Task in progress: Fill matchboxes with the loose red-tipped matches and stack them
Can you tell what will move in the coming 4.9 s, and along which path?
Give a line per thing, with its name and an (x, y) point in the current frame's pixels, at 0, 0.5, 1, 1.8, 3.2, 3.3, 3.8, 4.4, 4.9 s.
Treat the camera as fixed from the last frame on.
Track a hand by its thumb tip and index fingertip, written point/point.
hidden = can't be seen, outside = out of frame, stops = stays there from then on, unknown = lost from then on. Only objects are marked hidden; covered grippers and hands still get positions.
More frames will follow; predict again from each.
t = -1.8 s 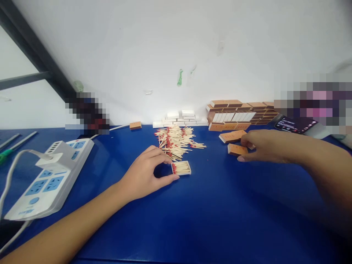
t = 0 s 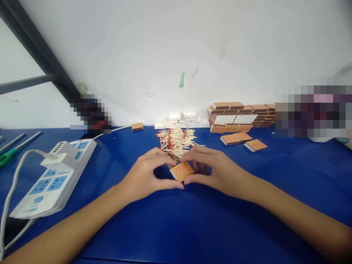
orange matchbox sleeve: (182, 172) (146, 125) (148, 124) stops
white matchbox tray: (190, 115) (190, 115) (190, 115) (190, 115) (190, 115) (190, 115) (191, 115) (182, 179) (184, 180)
left hand: (182, 187)/(178, 167) (145, 128)/(142, 127) (145, 128)/(142, 123) (143, 128)/(136, 123) (189, 175)/(174, 174) (189, 174)/(174, 174) (182, 168)/(168, 168) (186, 184)/(175, 158) (182, 188)/(175, 178)
right hand: (185, 181)/(181, 166) (197, 158)/(192, 152) (197, 157)/(194, 157) (201, 153)/(199, 154) (231, 130)/(233, 132) (235, 125)/(237, 128) (196, 122)/(194, 118) (193, 179)/(194, 184) (192, 119)/(192, 120)

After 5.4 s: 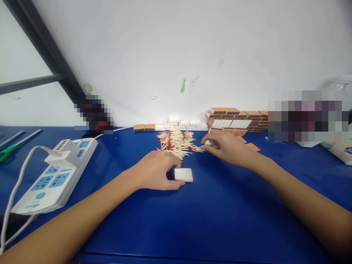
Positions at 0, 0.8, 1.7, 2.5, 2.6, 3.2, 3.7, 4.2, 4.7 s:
white matchbox tray: (184, 175) (185, 172) (188, 169) (190, 169) (191, 169) (191, 169) (191, 170) (191, 169) (189, 168)
bunch of red-tipped matches: (196, 149) (198, 152) (187, 169) (189, 170) (190, 171) (190, 171) (190, 171) (190, 171) hidden
bunch of red-tipped matches: hidden hidden hidden hidden hidden (194, 155) (192, 153) (195, 149) (188, 167)
left hand: (183, 184)/(175, 175) (183, 180)/(176, 172) (188, 179)/(177, 169) (180, 169)/(179, 172) (182, 168)/(181, 170) (186, 176)/(183, 165) (186, 177)/(182, 167) (186, 177)/(182, 166) (184, 175)/(181, 165)
right hand: (203, 147)/(204, 146) (201, 151)/(207, 155) (195, 166)/(196, 167) (193, 169)/(196, 174) (195, 164)/(196, 168) (201, 154)/(204, 157) (196, 155)/(196, 156) (199, 147)/(201, 152) (193, 163)/(194, 166)

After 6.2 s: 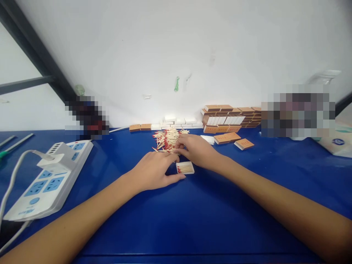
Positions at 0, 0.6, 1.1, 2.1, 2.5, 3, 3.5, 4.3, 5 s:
bunch of red-tipped matches: (175, 148) (184, 143) (184, 160) (183, 164) (183, 166) (182, 166) (183, 166) hidden hidden
right hand: (177, 150)/(179, 152) (186, 144)/(191, 147) (190, 157)/(194, 162) (193, 162)/(191, 166) (189, 165)/(190, 169) (185, 167)/(189, 170) (187, 163)/(190, 167) (184, 151)/(187, 152) (186, 150)/(185, 152)

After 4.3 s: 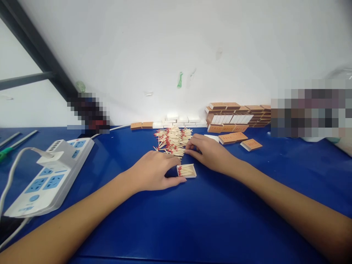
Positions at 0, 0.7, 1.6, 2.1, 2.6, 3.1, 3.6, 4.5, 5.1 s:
bunch of red-tipped matches: (182, 150) (181, 146) (183, 149) (185, 149) (187, 150) (187, 150) (187, 151) (193, 140) (187, 157)
left hand: (185, 179)/(177, 171) (185, 178)/(177, 169) (184, 178)/(177, 168) (184, 175)/(176, 167) (183, 175)/(176, 165) (183, 174)/(176, 165) (183, 174)/(175, 166) (183, 173)/(177, 163) (182, 172)/(176, 162)
right hand: (186, 151)/(189, 152) (188, 150)/(188, 152) (187, 150)/(190, 151) (189, 149)/(193, 151) (192, 148)/(195, 150) (191, 150)/(194, 152) (192, 151)/(195, 154) (199, 142)/(201, 145) (194, 158)/(198, 162)

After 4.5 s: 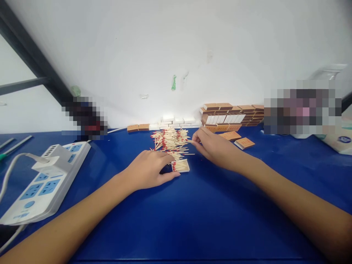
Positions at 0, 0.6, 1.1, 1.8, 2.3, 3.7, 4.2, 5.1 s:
bunch of red-tipped matches: (188, 141) (182, 157) (180, 162) (179, 165) (178, 165) (178, 166) (179, 167) hidden
right hand: (193, 142)/(195, 145) (188, 158)/(193, 162) (186, 164)/(190, 167) (185, 166)/(187, 168) (182, 166)/(184, 168) (183, 166)/(185, 169) (185, 166)/(186, 170) (189, 153)/(191, 157)

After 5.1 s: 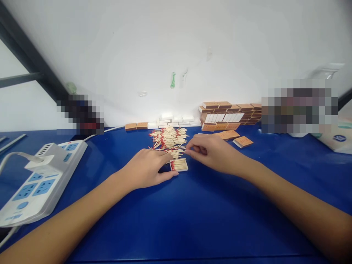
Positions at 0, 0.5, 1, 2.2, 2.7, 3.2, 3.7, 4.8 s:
white matchbox tray: (179, 165) (179, 165) (178, 165) (180, 160) (178, 154) (176, 157) (172, 159) hidden
orange matchbox sleeve: (221, 135) (221, 135) (221, 135) (223, 134) (194, 152) (191, 154) (182, 157) (140, 121)
left hand: (176, 172)/(169, 163) (176, 173)/(170, 164) (177, 173)/(170, 164) (178, 168)/(173, 159) (176, 162)/(173, 152) (175, 165)/(173, 155) (183, 174)/(179, 152) (139, 124)/(137, 123)
right hand: (188, 152)/(190, 156) (184, 161)/(188, 163) (183, 161)/(184, 165) (221, 137)/(224, 134) (199, 158)/(193, 151) (194, 160)/(188, 152) (185, 166)/(175, 153) (190, 155)/(188, 151)

